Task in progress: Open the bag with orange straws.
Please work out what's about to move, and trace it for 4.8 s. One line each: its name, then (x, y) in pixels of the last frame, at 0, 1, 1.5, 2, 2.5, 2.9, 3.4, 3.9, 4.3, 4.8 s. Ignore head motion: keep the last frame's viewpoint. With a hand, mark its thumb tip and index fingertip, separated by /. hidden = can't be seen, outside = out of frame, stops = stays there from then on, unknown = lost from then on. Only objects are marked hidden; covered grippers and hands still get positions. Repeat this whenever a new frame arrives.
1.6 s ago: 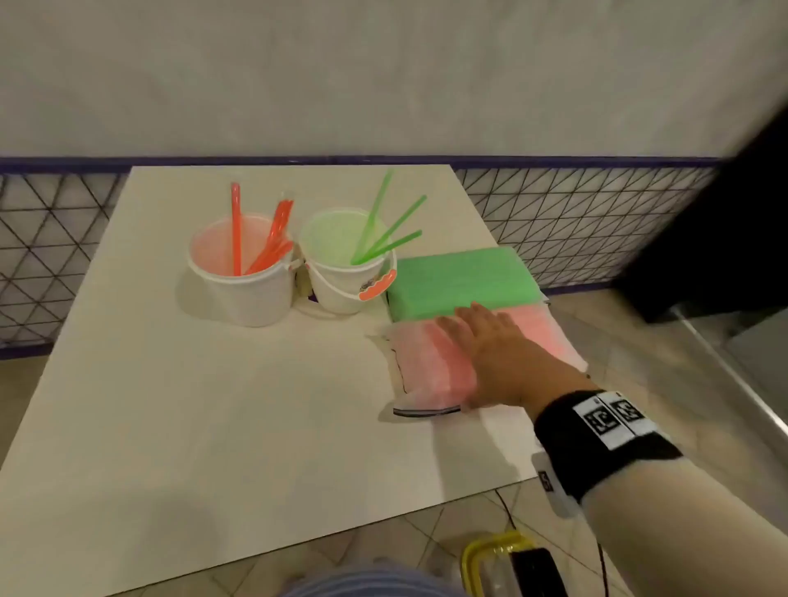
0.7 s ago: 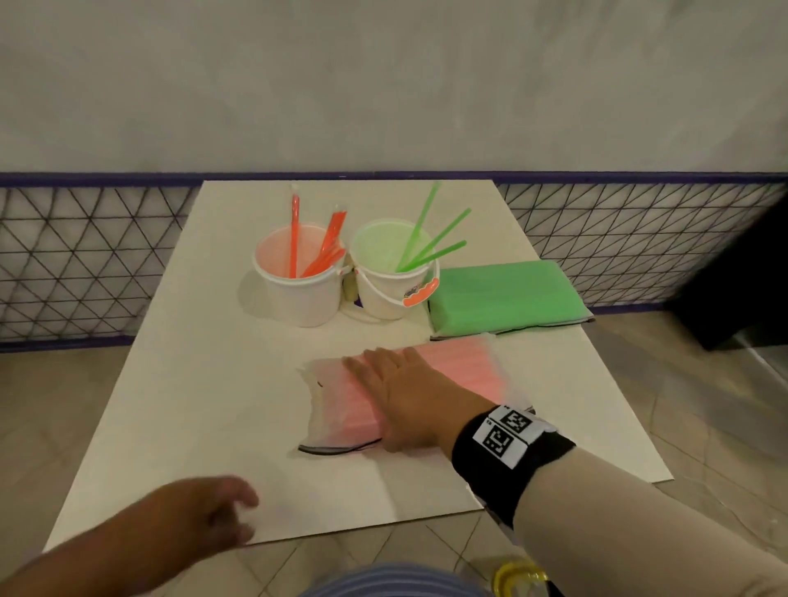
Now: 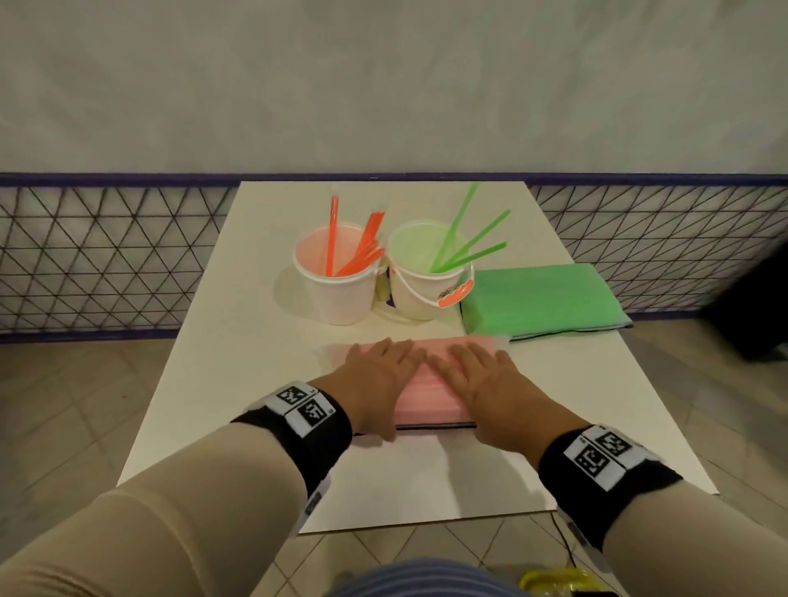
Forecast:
clear zip bag of orange straws: (416, 384) (399, 365) (376, 360) (374, 362) (367, 368) (360, 369) (402, 360) (423, 357) stops
left hand: (394, 438)/(422, 347) (454, 333)/(458, 327) (465, 316)/(466, 320) (456, 312)/(455, 321) (412, 319)/(413, 328) (406, 319)/(406, 328) (377, 320)/(370, 332) (325, 327)/(321, 337) (382, 320)/(383, 324) (360, 307)/(374, 305)
right hand: (479, 414)/(433, 351) (492, 335)/(494, 327) (483, 332)/(486, 326) (474, 320)/(478, 326) (429, 314)/(426, 313) (437, 320)/(432, 327) (417, 330)/(413, 329) (442, 323)/(432, 325) (397, 340)/(400, 336) (390, 385)/(405, 377)

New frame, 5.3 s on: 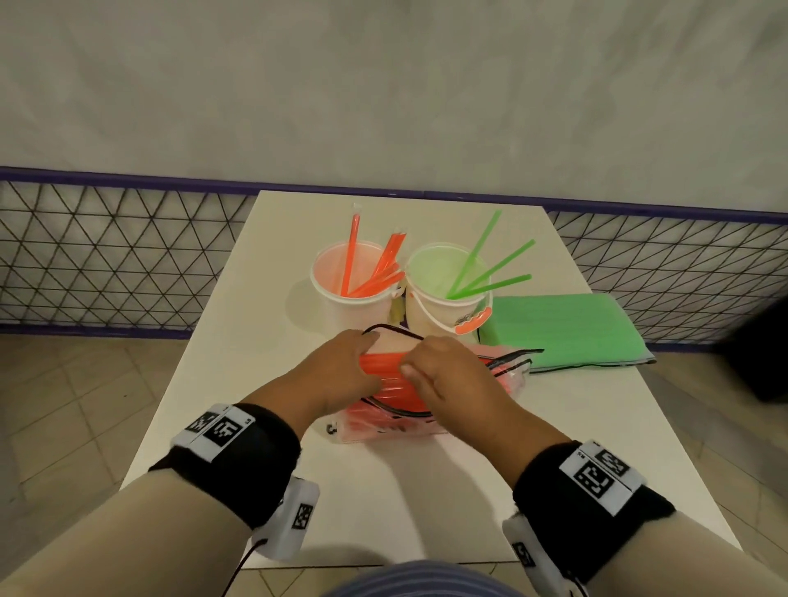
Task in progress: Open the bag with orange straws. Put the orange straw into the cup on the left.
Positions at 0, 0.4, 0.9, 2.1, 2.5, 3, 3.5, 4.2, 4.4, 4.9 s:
clear zip bag of orange straws: (425, 391) (421, 391) (421, 388) (412, 396) (405, 397) (405, 397) (405, 397) (420, 393) (426, 397) (426, 399)
bunch of orange straws: hidden hidden hidden (422, 251) (409, 234) (373, 275) hidden hidden hidden hidden
left hand: (380, 382)/(380, 329) (347, 403)/(375, 336) (346, 403)/(364, 348) (368, 336)/(341, 341) (359, 310)/(344, 296) (361, 326)/(336, 315) (366, 320)/(336, 276) (363, 391)/(377, 372) (345, 383)/(378, 364) (356, 358)/(375, 355)
right hand: (399, 368)/(400, 377) (403, 402)/(406, 343) (375, 384)/(374, 363) (421, 193)/(434, 168) (434, 186)/(452, 179) (356, 277)/(389, 201) (369, 271)/(368, 213) (371, 398)/(369, 368) (361, 393)/(350, 361) (396, 377)/(391, 369)

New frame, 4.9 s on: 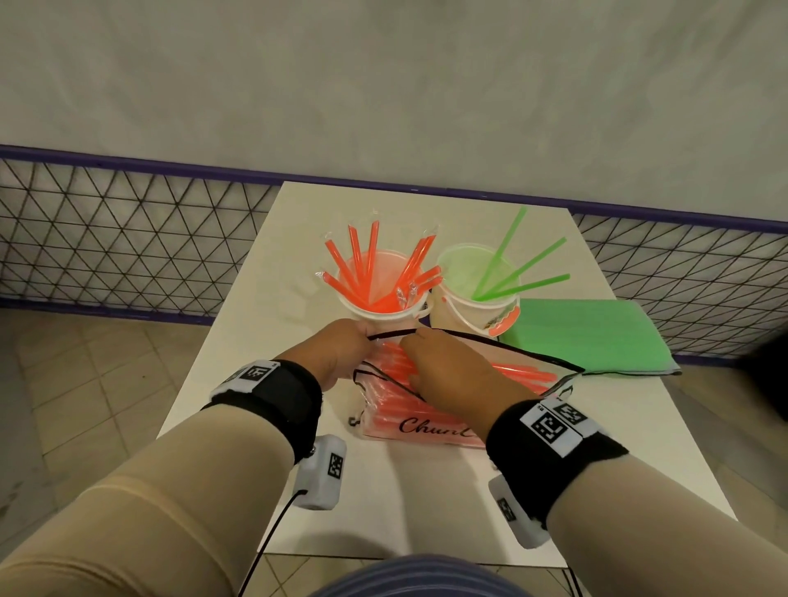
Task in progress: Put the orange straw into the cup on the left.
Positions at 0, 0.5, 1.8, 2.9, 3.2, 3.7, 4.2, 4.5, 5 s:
clear zip bag of orange straws: (449, 396) (436, 386) (436, 386) (436, 386) (455, 394) (455, 394) (448, 389) (433, 388) (433, 388)
bunch of orange straws: hidden hidden hidden hidden hidden hidden (451, 345) (459, 258) (414, 253)
left hand: (377, 351)/(396, 350) (376, 308)/(361, 328) (389, 296)/(370, 275) (383, 340)/(366, 356) (388, 374)/(397, 373) (376, 367)/(388, 366) (378, 364)/(386, 364) (368, 303)/(336, 307) (386, 306)/(356, 282)
right hand: (417, 372)/(412, 364) (433, 236)/(441, 199) (337, 283)/(298, 246) (413, 362)/(410, 358) (394, 390)/(406, 367) (419, 372)/(421, 367) (422, 347)/(417, 347) (424, 225)/(423, 189) (397, 236)/(404, 217)

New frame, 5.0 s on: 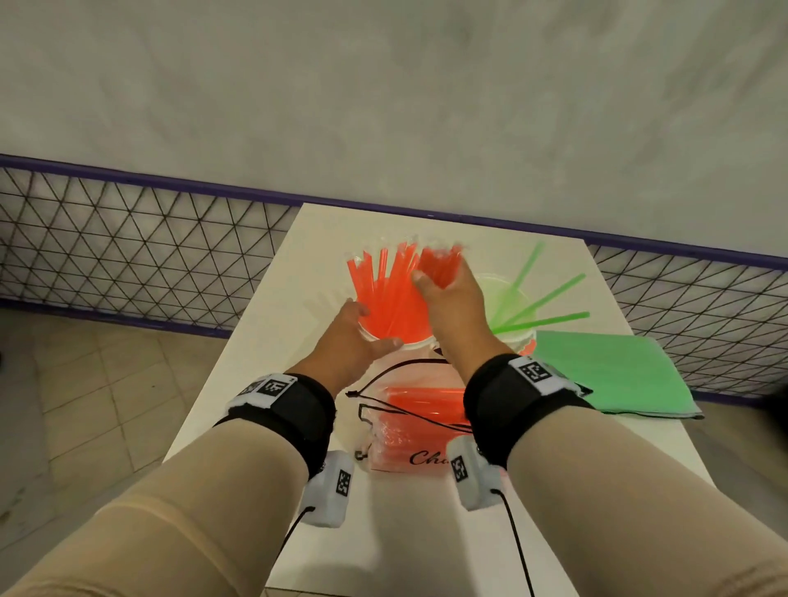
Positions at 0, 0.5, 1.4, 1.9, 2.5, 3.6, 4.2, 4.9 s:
clear zip bag of orange straws: (441, 425) (441, 425) (461, 429) (463, 429) (453, 432) (453, 432) (461, 432) (444, 426)
left hand: (401, 336)/(371, 310) (402, 336)/(372, 314) (385, 424)/(408, 399) (378, 407)/(400, 401) (400, 335)/(367, 308) (392, 331)/(349, 319) (389, 426)/(406, 373) (379, 411)/(384, 382)
right hand: (415, 268)/(423, 249) (411, 295)/(401, 254) (422, 433)/(416, 394) (434, 410)/(437, 414) (486, 206)/(495, 194) (424, 297)/(406, 273) (424, 419)/(421, 406) (433, 336)/(426, 319)

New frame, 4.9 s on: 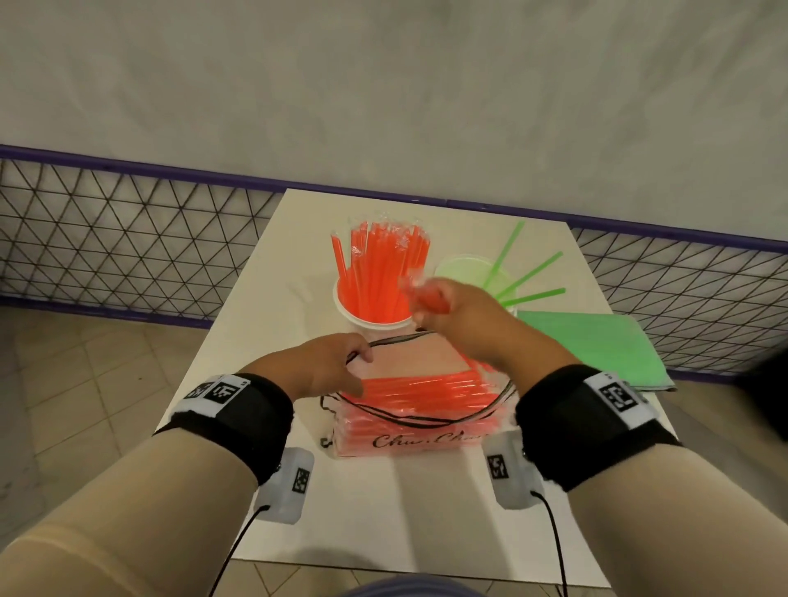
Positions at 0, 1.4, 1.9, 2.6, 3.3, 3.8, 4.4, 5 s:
clear zip bag of orange straws: (425, 401) (394, 409) (394, 409) (394, 409) (421, 404) (420, 401) (412, 401) (412, 401)
bunch of orange straws: hidden hidden hidden hidden hidden (420, 380) (428, 236) hidden
left hand: (362, 389)/(367, 362) (397, 328)/(366, 312) (395, 337)/(366, 337) (379, 315)/(347, 312) (334, 373)/(347, 358) (331, 367)/(350, 356) (395, 338)/(366, 329) (398, 331)/(367, 294)
right hand: (412, 313)/(405, 296) (358, 284)/(360, 228) (344, 261)/(332, 199) (380, 265)/(369, 247) (395, 406)/(386, 398) (401, 385)/(394, 383) (413, 190)/(428, 176) (357, 263)/(346, 191)

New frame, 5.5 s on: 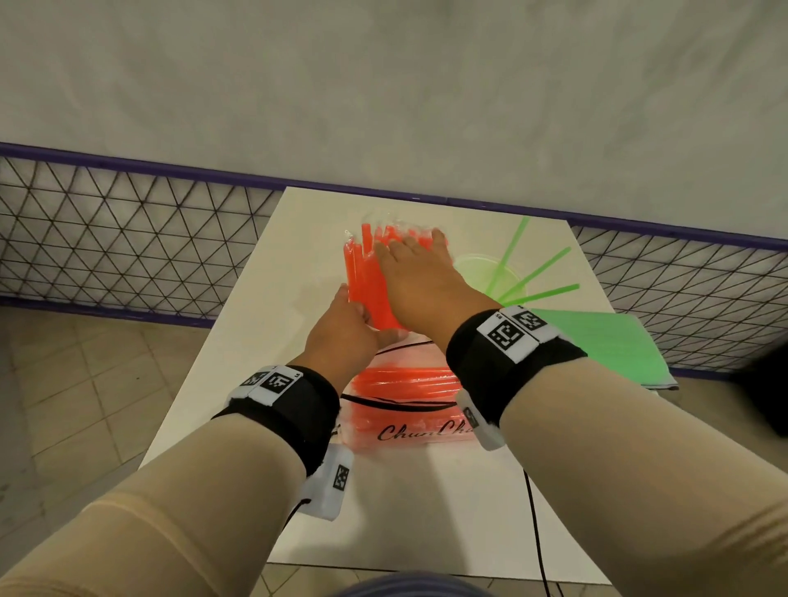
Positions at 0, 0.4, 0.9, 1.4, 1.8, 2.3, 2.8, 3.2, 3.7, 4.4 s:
bunch of orange straws: hidden hidden hidden hidden (430, 391) (434, 232) (413, 268) hidden hidden hidden
left hand: (413, 330)/(373, 297) (366, 333)/(340, 345) (378, 422)/(380, 369) (369, 430)/(378, 352) (372, 426)/(375, 368) (381, 317)/(369, 303) (397, 328)/(369, 303) (405, 333)/(375, 300) (399, 329)/(371, 285) (370, 385)/(365, 389)
right hand: (387, 293)/(379, 241) (402, 349)/(391, 361) (404, 401)/(395, 394) (406, 400)/(399, 389) (423, 393)/(408, 393) (418, 208)/(423, 199) (380, 277)/(415, 235) (366, 277)/(358, 231) (368, 282)/(364, 236) (408, 379)/(402, 385)

